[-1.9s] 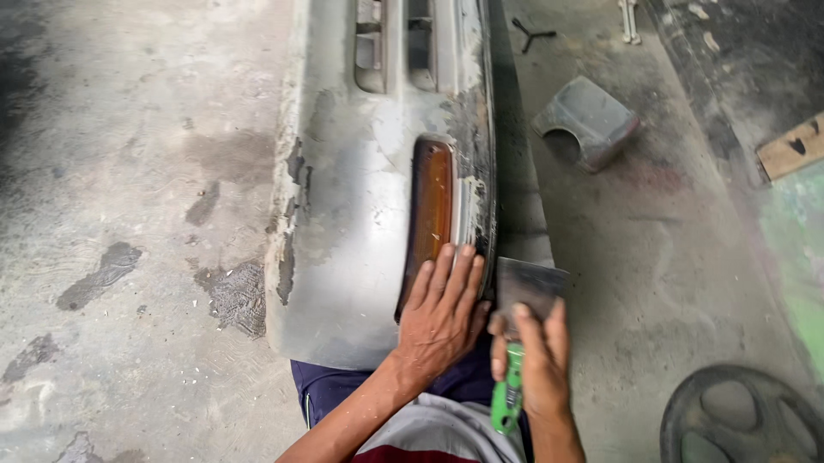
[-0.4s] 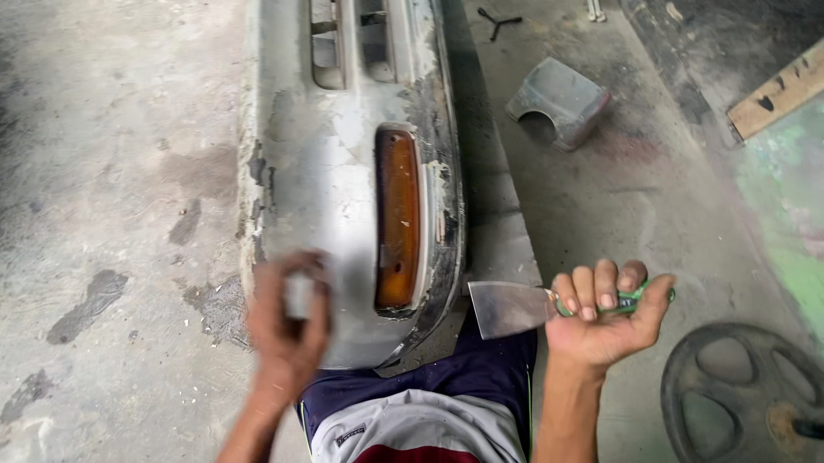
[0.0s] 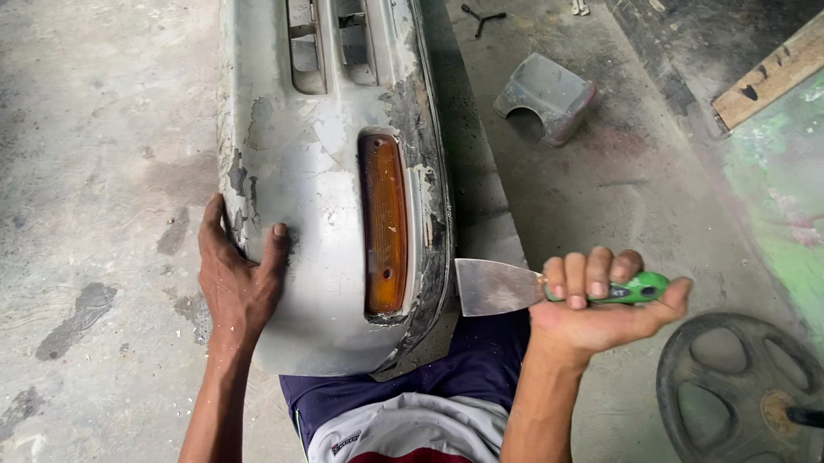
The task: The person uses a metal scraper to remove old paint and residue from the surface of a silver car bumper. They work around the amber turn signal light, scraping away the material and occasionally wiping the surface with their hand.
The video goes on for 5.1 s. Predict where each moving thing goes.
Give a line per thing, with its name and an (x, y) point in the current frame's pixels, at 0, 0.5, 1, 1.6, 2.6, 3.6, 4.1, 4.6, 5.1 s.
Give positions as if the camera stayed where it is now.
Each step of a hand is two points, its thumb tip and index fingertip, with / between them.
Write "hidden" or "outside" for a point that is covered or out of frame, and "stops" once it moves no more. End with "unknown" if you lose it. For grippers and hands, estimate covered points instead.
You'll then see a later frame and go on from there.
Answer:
metal scraper with green handle: (554, 288) (515, 280) (560, 275) (517, 269) (495, 268) (577, 288) (623, 299) (657, 327) (660, 341)
left hand: (276, 231)/(212, 200) (273, 228)/(217, 200) (265, 227)/(215, 202) (248, 223)/(214, 199) (221, 230)/(227, 209) (246, 201)/(226, 193) (401, 183)/(370, 129) (496, 326)/(510, 269) (471, 252)/(463, 207)
right hand: (684, 287)/(611, 281) (633, 269)/(574, 273) (670, 274)/(615, 278) (636, 260)/(577, 265) (620, 248)/(551, 251) (714, 287)/(643, 278) (766, 305)/(691, 292) (794, 342)/(726, 330) (798, 357)/(727, 340)

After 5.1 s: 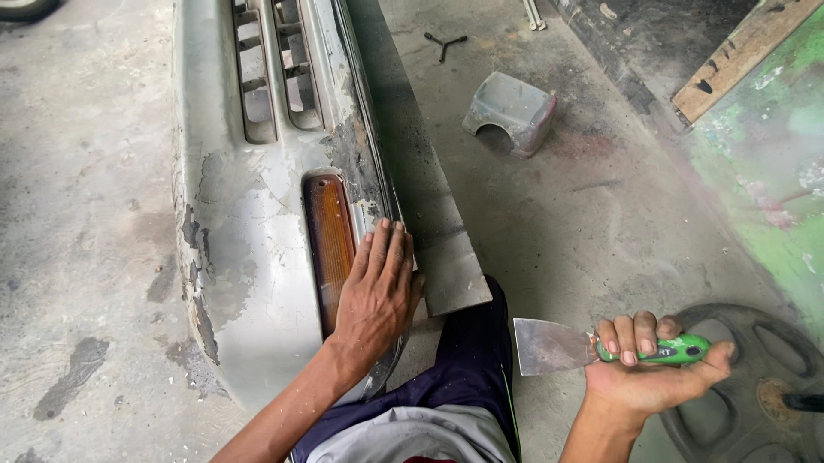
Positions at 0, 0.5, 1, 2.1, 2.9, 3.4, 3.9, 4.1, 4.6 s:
metal scraper with green handle: (605, 347) (477, 338) (418, 319) (413, 315) (429, 327) (400, 318) (399, 306) (389, 276) (408, 232)
left hand: (422, 277)/(408, 235) (323, 265)/(301, 224) (296, 260)/(280, 223) (295, 259)/(280, 226) stops
right hand: (729, 352)/(664, 341) (502, 409)/(463, 379) (391, 342)/(395, 363) (401, 396)/(395, 369) (408, 368)/(412, 374) (380, 387)/(387, 365) (382, 403)/(386, 375) (371, 371)/(378, 345) (430, 334)/(403, 297)

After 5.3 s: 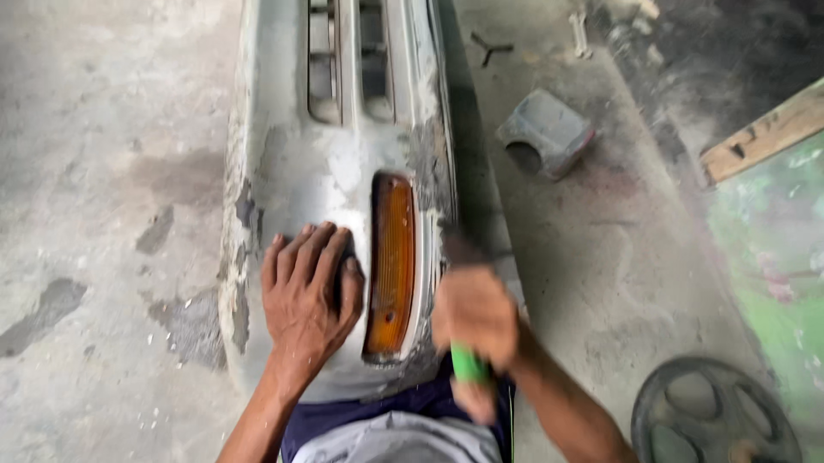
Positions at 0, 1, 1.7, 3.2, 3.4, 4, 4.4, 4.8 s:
metal scraper with green handle: (463, 298) (555, 231) (493, 247) (347, 239) (340, 237) (344, 247) (367, 239) (316, 227)
left hand: (346, 264)/(345, 236) (337, 264)/(337, 247) (340, 268)/(340, 245) (242, 294)/(213, 259) (235, 309)/(218, 273) (234, 308)/(216, 266) stops
right hand: (473, 395)/(450, 353) (677, 215)/(612, 218) (603, 198)/(553, 217) (453, 212)/(411, 218) (446, 205)/(405, 214) (419, 220)/(405, 232) (465, 190)/(437, 225) (416, 175)/(388, 207)

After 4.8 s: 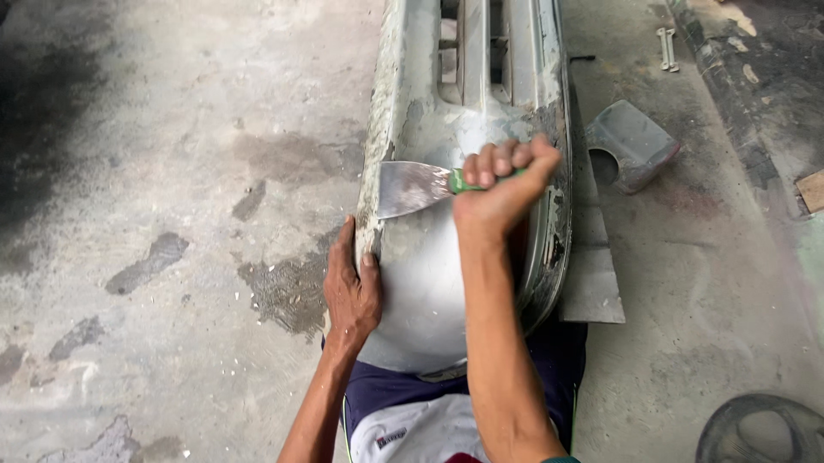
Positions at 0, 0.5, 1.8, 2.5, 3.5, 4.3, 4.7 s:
metal scraper with green handle: (457, 181) (494, 184) (695, 326) (700, 351) (621, 351) (631, 369) (627, 374)
left hand: (366, 252)/(351, 211) (369, 255)/(351, 217) (354, 223)/(351, 201) (351, 231)/(345, 205) (358, 246)/(342, 215) (476, 338)/(477, 320) (476, 344)/(475, 324)
right hand: (562, 141)/(530, 168) (601, 153)/(570, 185) (815, 332)/(791, 348) (823, 365)/(792, 379) (704, 364)/(680, 374) (723, 373)/(698, 391) (705, 376)/(683, 394)

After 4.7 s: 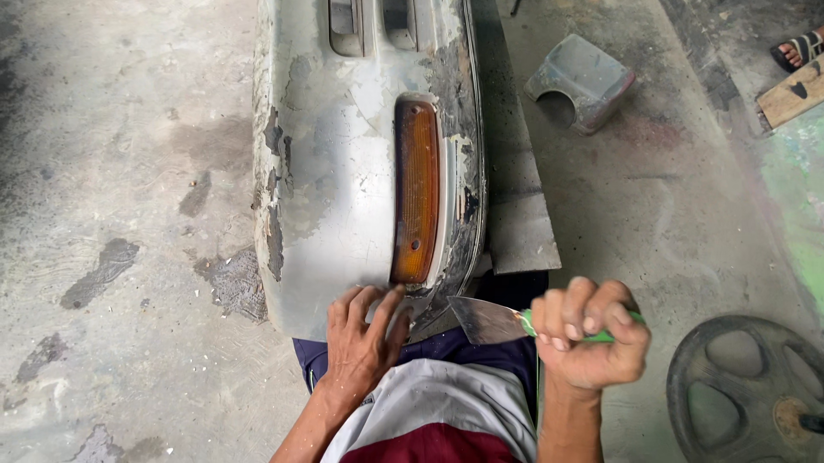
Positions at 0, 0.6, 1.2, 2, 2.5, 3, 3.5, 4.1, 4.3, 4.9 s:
metal scraper with green handle: (534, 322) (535, 331) (482, 321) (460, 301) (469, 309) (467, 304) (480, 304) (475, 248) (441, 226) (453, 258)
left hand: (407, 310)/(402, 291) (415, 295)/(411, 282) (283, 275)/(247, 253) (281, 276)/(266, 251) (281, 275)/(266, 251) (279, 275)/(267, 253) (280, 273)/(267, 252) (279, 277)/(267, 253) stops
right hand: (607, 312)/(588, 333) (606, 322)/(588, 341) (549, 304)/(524, 333) (509, 286)/(495, 313) (521, 302)/(509, 329) (521, 282)/(508, 311) (538, 299)/(518, 319) (572, 177)/(527, 226) (494, 138)/(472, 190) (537, 187)/(499, 232)

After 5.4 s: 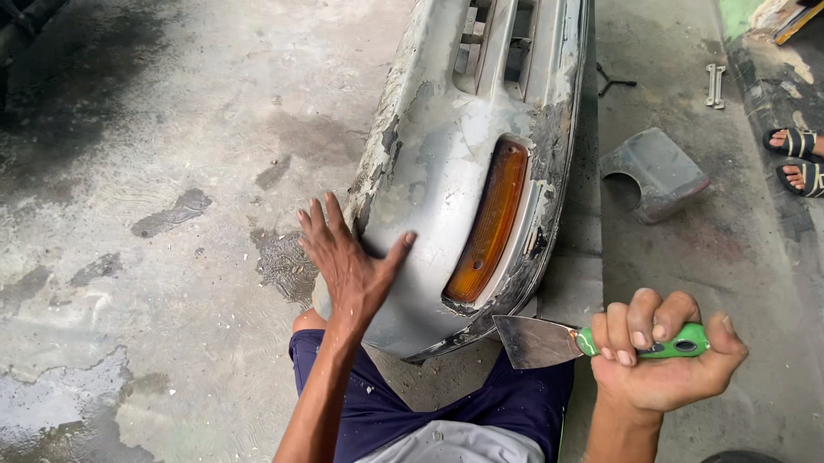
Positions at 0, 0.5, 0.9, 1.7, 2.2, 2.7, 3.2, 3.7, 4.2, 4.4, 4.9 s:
metal scraper with green handle: (590, 342) (612, 363) (613, 376) (660, 310) (614, 297) (515, 259) (462, 235) (414, 275) (395, 297) (369, 316) (352, 306)
silver car bumper with amber light: (469, 148) (471, 150) (475, 145) (485, 132) (493, 131) (465, 132) (454, 123) (459, 130) (450, 131) (449, 128) (461, 136)
left hand: (411, 239)/(327, 196) (409, 176)/(351, 143) (387, 166)/(364, 158) (400, 162)/(367, 162) (397, 161)/(376, 166) (377, 175)/(367, 158) (350, 172)/(362, 155) (338, 174)/(357, 163) (323, 181)/(342, 174) (327, 210)/(346, 189) (352, 259)/(343, 204)
right hand: (714, 316)/(659, 343) (739, 335)/(685, 360) (738, 349)/(684, 372) (760, 267)/(725, 294) (713, 250)/(681, 281) (642, 273)/(592, 260) (541, 272)/(528, 263) (405, 294)/(421, 276) (383, 312)/(402, 298) (355, 326)/(371, 317) (338, 307)/(342, 315)

